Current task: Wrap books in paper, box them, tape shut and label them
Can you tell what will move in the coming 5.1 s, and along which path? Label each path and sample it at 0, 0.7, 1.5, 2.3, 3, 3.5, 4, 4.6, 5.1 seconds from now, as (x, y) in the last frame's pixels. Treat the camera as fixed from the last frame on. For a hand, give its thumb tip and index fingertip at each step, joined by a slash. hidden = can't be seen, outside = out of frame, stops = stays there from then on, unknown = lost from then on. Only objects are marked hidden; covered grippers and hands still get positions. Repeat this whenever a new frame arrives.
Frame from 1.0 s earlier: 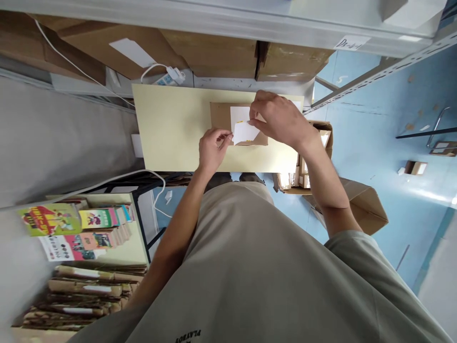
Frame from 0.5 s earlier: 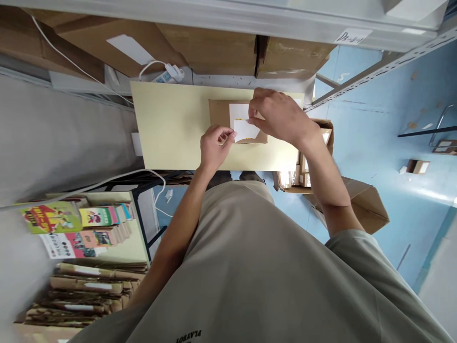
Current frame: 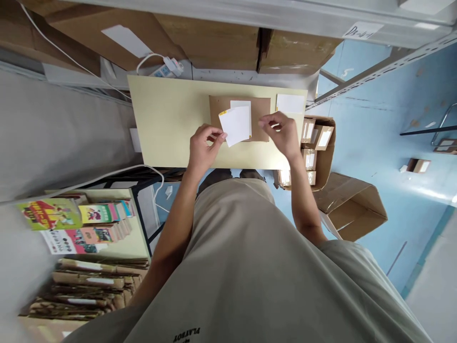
white label with yellow corner: (235, 125) (244, 130) (242, 118) stops
left hand: (226, 132)/(223, 137) (232, 133)/(229, 136) (235, 120)/(232, 121) (237, 119)/(232, 121) (236, 119)/(233, 122) (236, 119)/(232, 123) (238, 130)/(232, 124) (234, 117)/(230, 124) (234, 112)/(228, 123)
right hand: (257, 118)/(259, 122) (250, 133)/(254, 137) (247, 121)/(253, 125) (243, 117)/(252, 126) (240, 119)/(247, 130) (246, 119)/(248, 123) (246, 126)/(250, 125) (244, 110)/(252, 117) (242, 126)/(238, 119)

